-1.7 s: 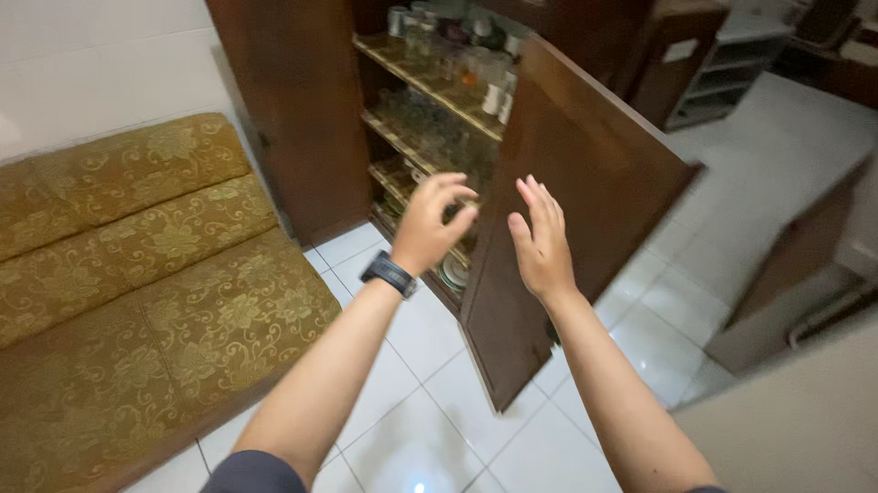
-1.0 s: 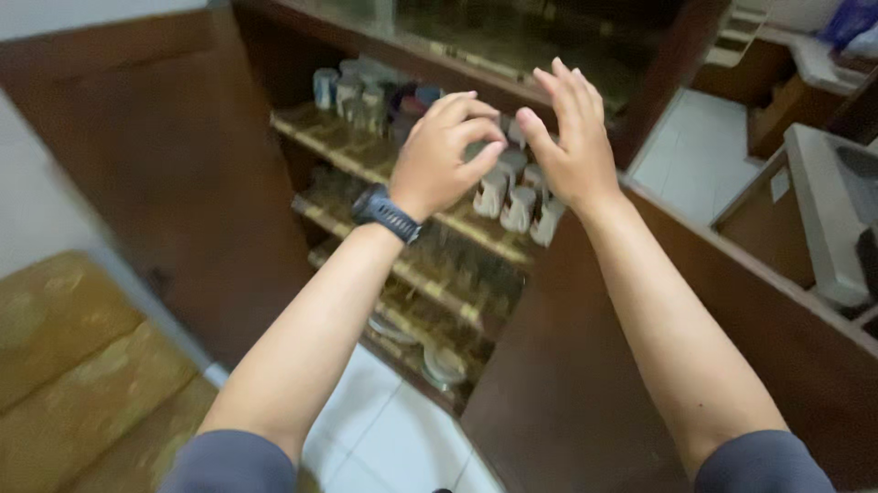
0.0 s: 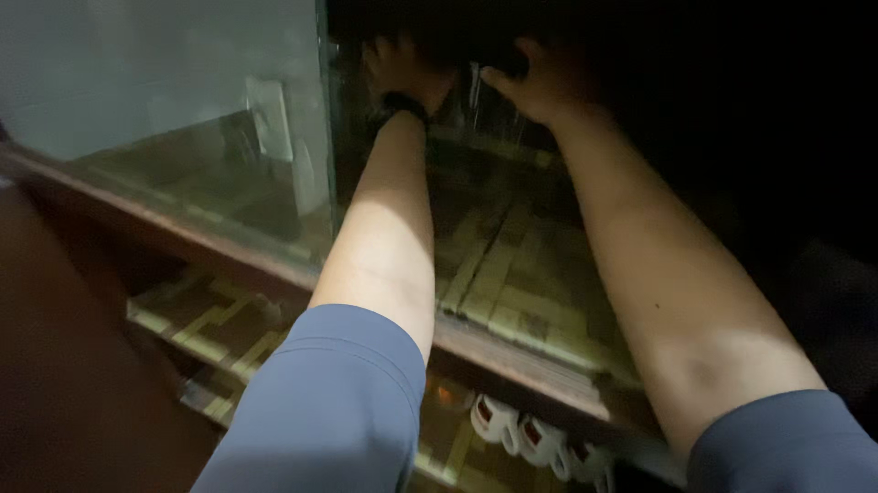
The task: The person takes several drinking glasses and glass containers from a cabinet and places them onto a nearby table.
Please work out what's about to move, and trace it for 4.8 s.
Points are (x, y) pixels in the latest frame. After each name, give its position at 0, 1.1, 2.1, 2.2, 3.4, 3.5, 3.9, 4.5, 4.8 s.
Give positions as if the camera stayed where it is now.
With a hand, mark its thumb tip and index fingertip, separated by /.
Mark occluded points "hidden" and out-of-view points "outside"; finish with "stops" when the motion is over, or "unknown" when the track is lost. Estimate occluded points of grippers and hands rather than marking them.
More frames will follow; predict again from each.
pair of tall clear glasses: (418, 110) (424, 109) (456, 102) (460, 101) (465, 67) (465, 72) (465, 79) (413, 92) (331, 101)
pair of tall clear glasses: (501, 112) (553, 134) (552, 124) (550, 120) (576, 96) (575, 101) (573, 102) (525, 102) (580, 199)
left hand: (457, 71)/(403, 27) (474, 79)/(425, 72) (497, 71)/(462, 67) (501, 64)/(454, 31) (522, 41)/outside (519, 55)/(512, 1) (515, 60)/(486, 27) (453, 112)/(426, 34) (357, 107)/(322, 11)
right hand: (483, 75)/(527, 36) (516, 95)/(578, 64) (517, 75)/(585, 64) (515, 73)/(584, 66) (545, 44)/(618, 4) (544, 52)/(627, 12) (542, 62)/(633, 20) (536, 119)/(651, 49) (668, 221)/outside

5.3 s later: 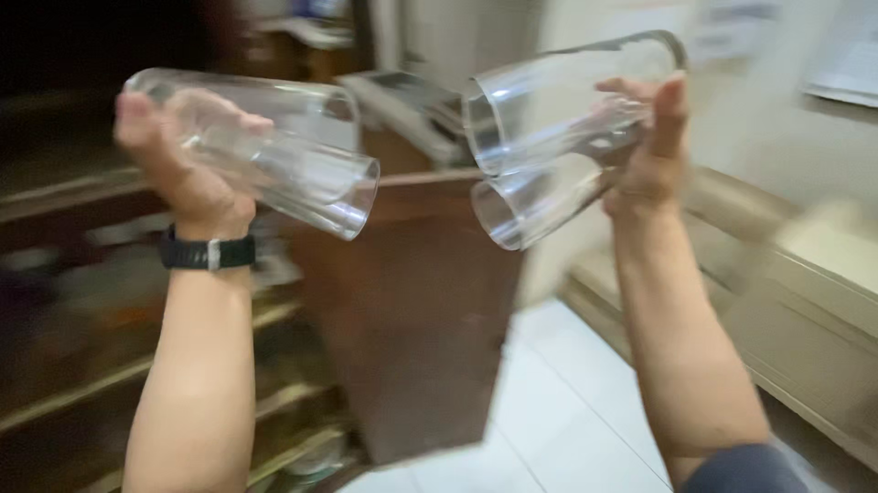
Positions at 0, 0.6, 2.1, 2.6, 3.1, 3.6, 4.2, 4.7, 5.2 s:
pair of tall clear glasses: (261, 148) (727, 212) outside outside outside outside outside outside outside
pair of tall clear glasses: (562, 140) outside outside outside outside outside outside stops
left hand: (155, 106)/(230, 117) (662, 150)/(695, 171) outside outside outside outside outside outside outside
right hand: (679, 91)/(611, 91) outside outside outside outside outside outside outside outside

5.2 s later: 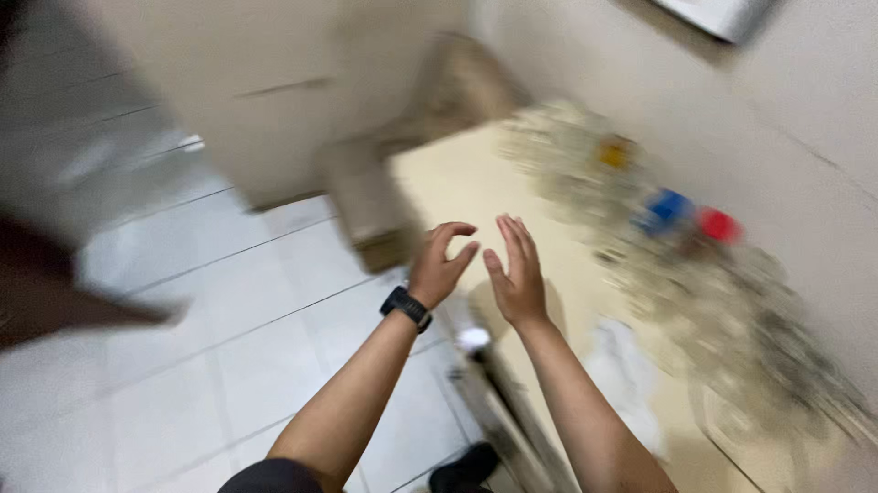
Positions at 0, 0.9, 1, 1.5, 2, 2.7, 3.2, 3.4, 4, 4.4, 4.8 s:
left hand: (473, 245)/(468, 231) outside outside outside unknown
right hand: (484, 253)/(499, 220) outside outside outside unknown

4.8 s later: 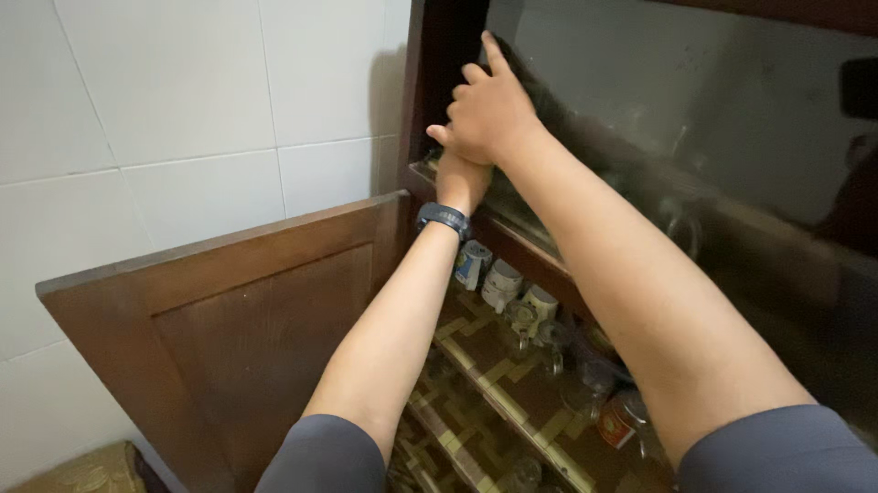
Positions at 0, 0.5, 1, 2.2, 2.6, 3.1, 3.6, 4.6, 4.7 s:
outer sliding glass door: (652, 151) (717, 177) (804, 210) (783, 193) stops
pair of short clear glasses: hidden (447, 133) (447, 133) (447, 133) (490, 107) (508, 114) (481, 77) (352, 217) (356, 230)
green glass and clear glass mug: hidden hidden hidden (572, 159) (587, 147) (603, 152) (615, 154) (590, 261) (604, 283)
left hand: (479, 148)/(477, 135) (518, 168)/(502, 163) (561, 176)/(540, 173) (533, 114)/(530, 63) (556, 122)/(551, 85) (563, 124)/(525, 108) (549, 82)/(530, 49) (360, 161)/(416, 188) (371, 170)/(426, 200)
right hand: (433, 134)/(476, 124) (446, 164)/(514, 153) (493, 177)/(563, 163) (550, 114)/(615, 80) (566, 123)/(635, 105) (571, 119)/(638, 105) (572, 127)/(643, 105) (758, 203)/(650, 213) (812, 241)/(670, 239)

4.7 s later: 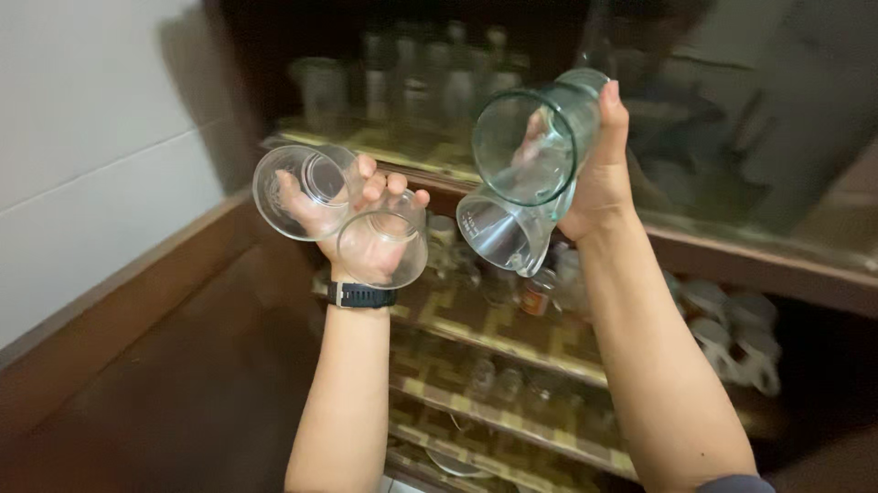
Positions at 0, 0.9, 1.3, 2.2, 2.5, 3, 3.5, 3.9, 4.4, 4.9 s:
pair of short clear glasses: (343, 215) outside outside hidden hidden hidden hidden hidden hidden hidden
green glass and clear glass mug: (524, 174) outside hidden hidden hidden hidden hidden hidden hidden hidden
left hand: (278, 176)/(360, 176) outside outside unknown

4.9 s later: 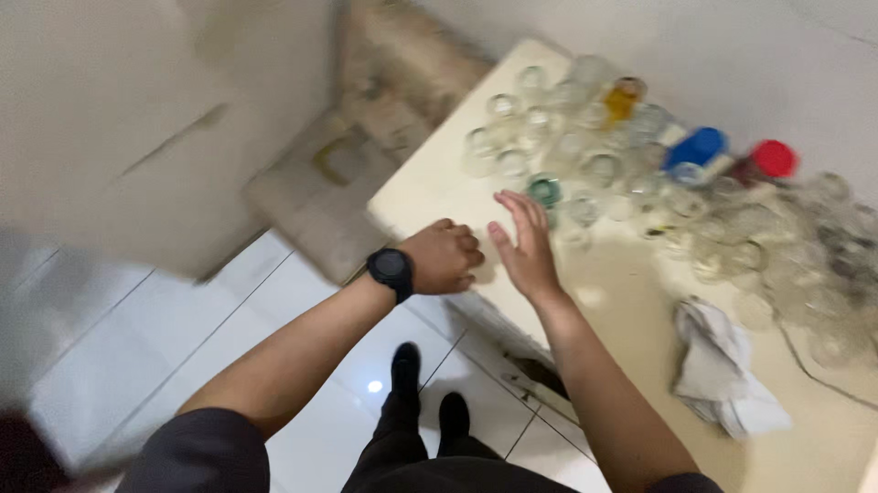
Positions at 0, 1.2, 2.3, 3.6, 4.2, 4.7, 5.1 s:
right hand: (490, 225)/(498, 198) outside unknown

